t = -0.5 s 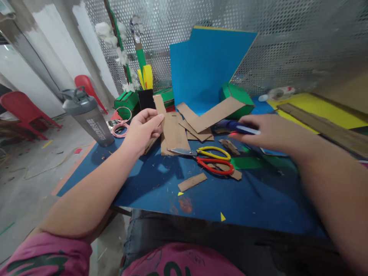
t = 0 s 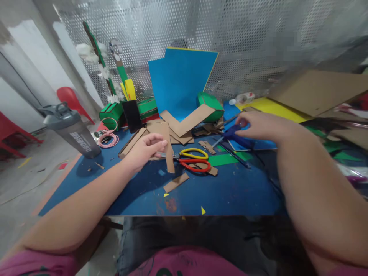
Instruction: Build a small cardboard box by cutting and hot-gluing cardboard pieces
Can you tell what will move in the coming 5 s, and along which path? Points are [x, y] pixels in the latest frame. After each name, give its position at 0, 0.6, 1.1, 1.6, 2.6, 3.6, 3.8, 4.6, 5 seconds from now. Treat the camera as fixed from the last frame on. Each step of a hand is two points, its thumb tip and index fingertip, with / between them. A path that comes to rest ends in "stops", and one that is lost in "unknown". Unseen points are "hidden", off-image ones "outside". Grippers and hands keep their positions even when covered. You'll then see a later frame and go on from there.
long cardboard strip: [168, 148] [174, 155] [185, 146] [181, 143] [177, 145] [172, 149] [172, 149] [177, 153] [176, 155]
faceted cardboard tube box: [133, 143] [133, 143] [138, 148] [138, 150] [163, 146] [168, 149] [168, 148] [171, 153] [170, 156]
left hand: [171, 143]/[162, 142] [170, 147]/[166, 146] [145, 139]/[138, 135] [150, 144]/[143, 134] [161, 127]/[160, 125] [171, 128]/[158, 124] [172, 131]/[158, 123] [175, 139]/[160, 128] [174, 141]/[162, 130]
right hand: [228, 133]/[230, 130] [176, 157]/[178, 154] [185, 147]/[179, 138] [185, 148]/[180, 141] [177, 145]/[172, 134] [179, 148]/[172, 134] [181, 149]/[172, 135] [183, 151]/[174, 140] [183, 157]/[175, 144]

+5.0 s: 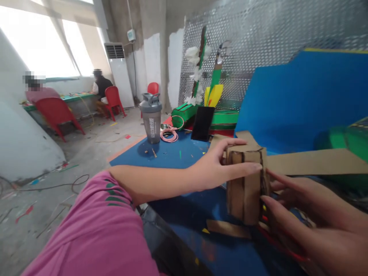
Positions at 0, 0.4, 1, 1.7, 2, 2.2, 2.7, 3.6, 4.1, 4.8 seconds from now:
long cardboard strip: [252, 187] [244, 179] [248, 167] [247, 169] [246, 170] [246, 170] [246, 172] [251, 176] hidden hidden
faceted cardboard tube box: [246, 184] [241, 175] [242, 173] [241, 175] [240, 176] [240, 177] [240, 177] [240, 173] [254, 168] [268, 186]
left hand: [264, 170]/[246, 146] [271, 159]/[242, 139] [240, 138]/[251, 150] [237, 142]/[254, 155] [236, 145]/[254, 158] [235, 146]/[256, 160] [238, 143]/[253, 156] [256, 143]/[250, 141] [306, 198]/[279, 143] [309, 227]/[324, 178]
right hand: [262, 196]/[260, 174] [253, 188]/[246, 164] [274, 205]/[260, 177] [264, 204]/[256, 184] [260, 203]/[252, 187] [257, 204]/[250, 190] [257, 212]/[248, 194] [246, 207]/[248, 172] [236, 197]/[246, 170] [242, 190]/[248, 160]

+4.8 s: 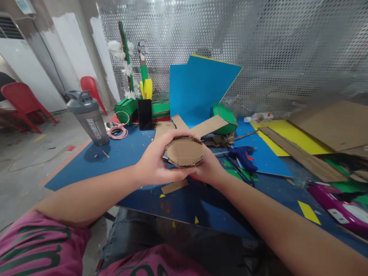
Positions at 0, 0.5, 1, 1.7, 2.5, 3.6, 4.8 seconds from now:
faceted cardboard tube box: [185, 153] [172, 150] [177, 156] [175, 155] [185, 159] [175, 156] [195, 143]
left hand: [197, 168]/[197, 139] [174, 122]/[176, 127] [172, 128]/[175, 137] [174, 128]/[179, 134] [196, 180]/[194, 146] [173, 127]/[177, 136] [181, 131]/[178, 148]
right hand: [178, 163]/[175, 140] [172, 175]/[170, 152] [172, 176]/[170, 157] [175, 179]/[171, 155] [176, 170]/[171, 146] [173, 175]/[171, 160] [188, 158]/[200, 135]

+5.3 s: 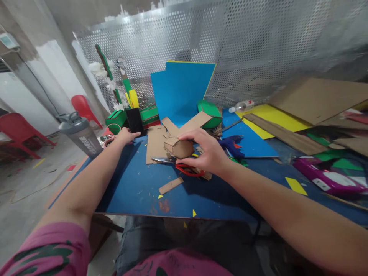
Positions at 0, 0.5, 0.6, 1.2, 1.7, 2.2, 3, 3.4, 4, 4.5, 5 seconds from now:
faceted cardboard tube box: [179, 148] [180, 150] [179, 151] [180, 149] [181, 149] [180, 150] [180, 150] [180, 148] [180, 134] [176, 131] [181, 150]
left hand: [141, 133]/[134, 132] [142, 134]/[136, 135] [142, 134]/[136, 135] [142, 134]/[136, 136] [141, 134]/[136, 136] [141, 134]/[136, 135] [140, 134]/[134, 134] [137, 126]/[132, 130] [168, 142]/[168, 122] [166, 139]/[158, 118] [184, 168]/[181, 135]
right hand: [175, 162]/[178, 142] [177, 162]/[177, 145] [177, 164]/[177, 146] [178, 163]/[179, 143] [179, 162]/[180, 143] [178, 163]/[179, 144] [177, 161]/[178, 145] [178, 162]/[181, 144] [180, 150]/[190, 127] [187, 141]/[192, 124] [183, 153]/[180, 137]

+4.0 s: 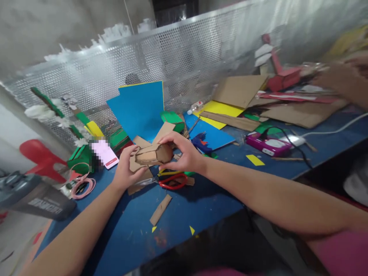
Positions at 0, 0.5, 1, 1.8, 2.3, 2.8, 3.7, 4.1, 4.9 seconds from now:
faceted cardboard tube box: [154, 155] [150, 153] [160, 171] [164, 171] [162, 171] [164, 169] [165, 173] [162, 170] [153, 161]
left hand: [147, 166]/[139, 147] [143, 164]/[128, 146] [167, 192]/[152, 160] [169, 192]/[157, 163] [168, 194]/[156, 162] [169, 191]/[158, 160] [170, 193]/[160, 166] [166, 190]/[154, 163] [148, 171]/[142, 153]
right hand: [158, 174]/[159, 147] [163, 158]/[161, 142] [165, 171]/[156, 157] [165, 167]/[157, 156] [166, 171]/[158, 159] [166, 169]/[159, 159] [167, 170]/[159, 158] [167, 168]/[159, 156] [163, 182]/[161, 145]

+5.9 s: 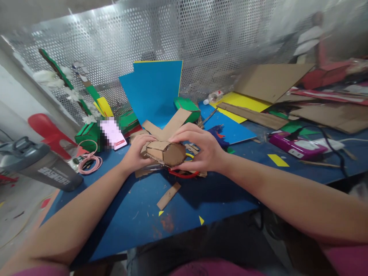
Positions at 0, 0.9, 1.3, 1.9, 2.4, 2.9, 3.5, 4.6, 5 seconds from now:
faceted cardboard tube box: [166, 153] [166, 153] [167, 153] [167, 152] [168, 138] [171, 154] [173, 155] [175, 157] [172, 154]
left hand: [161, 160]/[157, 142] [161, 160]/[158, 142] [160, 158]/[157, 142] [159, 157]/[155, 141] [155, 151]/[146, 136] [177, 172]/[165, 147] [178, 175]/[167, 146] [178, 177]/[170, 151] [176, 175]/[166, 146]
right hand: [171, 171]/[168, 146] [169, 172]/[168, 147] [170, 171]/[168, 147] [174, 164]/[170, 146] [186, 142]/[183, 130] [181, 153]/[176, 139] [181, 154]/[174, 141] [180, 154]/[173, 141] [180, 153]/[170, 140]

